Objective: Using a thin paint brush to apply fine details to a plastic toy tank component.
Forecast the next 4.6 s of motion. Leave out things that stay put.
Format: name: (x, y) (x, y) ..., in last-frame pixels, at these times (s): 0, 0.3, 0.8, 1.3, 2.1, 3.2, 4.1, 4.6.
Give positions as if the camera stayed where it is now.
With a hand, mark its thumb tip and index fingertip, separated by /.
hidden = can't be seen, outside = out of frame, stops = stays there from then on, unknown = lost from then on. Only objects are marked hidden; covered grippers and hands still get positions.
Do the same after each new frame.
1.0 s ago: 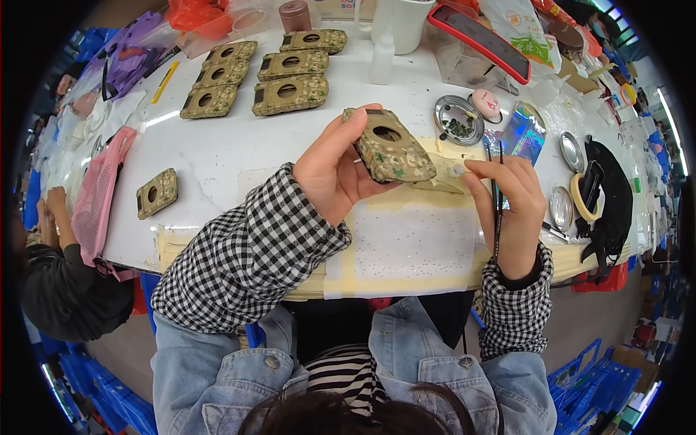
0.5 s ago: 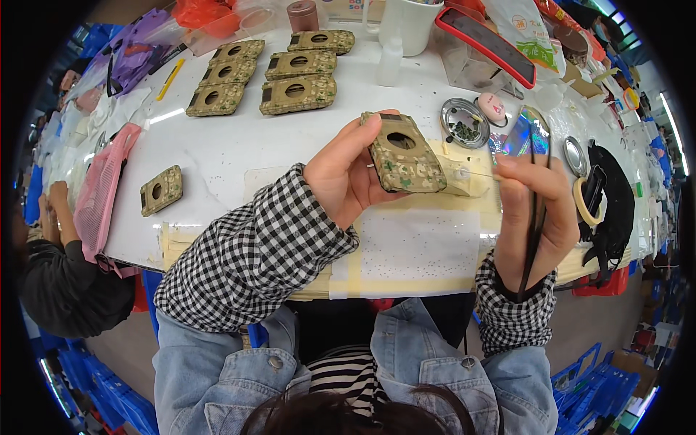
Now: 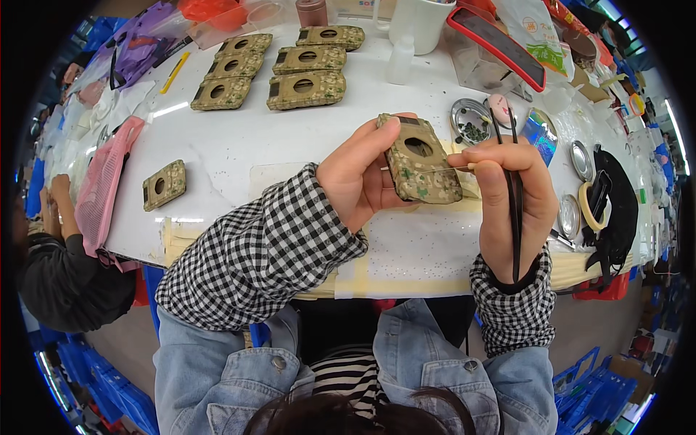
camouflage toy tank hull: (421, 160) (422, 160) (422, 160) (420, 157) (420, 155) (422, 160) (404, 139) (406, 141)
black tweezers: (514, 196) (513, 195) (514, 196) (546, 200) (549, 216) (510, 186) (532, 218) (509, 272)
thin fine-tipped brush: (457, 166) (457, 165) (457, 165) (503, 165) (507, 171) (456, 160) (469, 169) (469, 169)
left hand: (387, 116)/(420, 126) (388, 116)/(420, 126) (393, 115)/(416, 124) (385, 116)/(416, 123) (382, 113)/(414, 122) (387, 116)/(420, 125) (366, 102)/(406, 110) (365, 104)/(405, 116)
right hand: (476, 165)/(473, 157) (476, 163)/(474, 155) (477, 162)/(474, 155) (523, 157)/(514, 154) (521, 170)/(527, 161) (481, 152)/(472, 147) (518, 198)/(525, 157) (483, 270)/(479, 258)

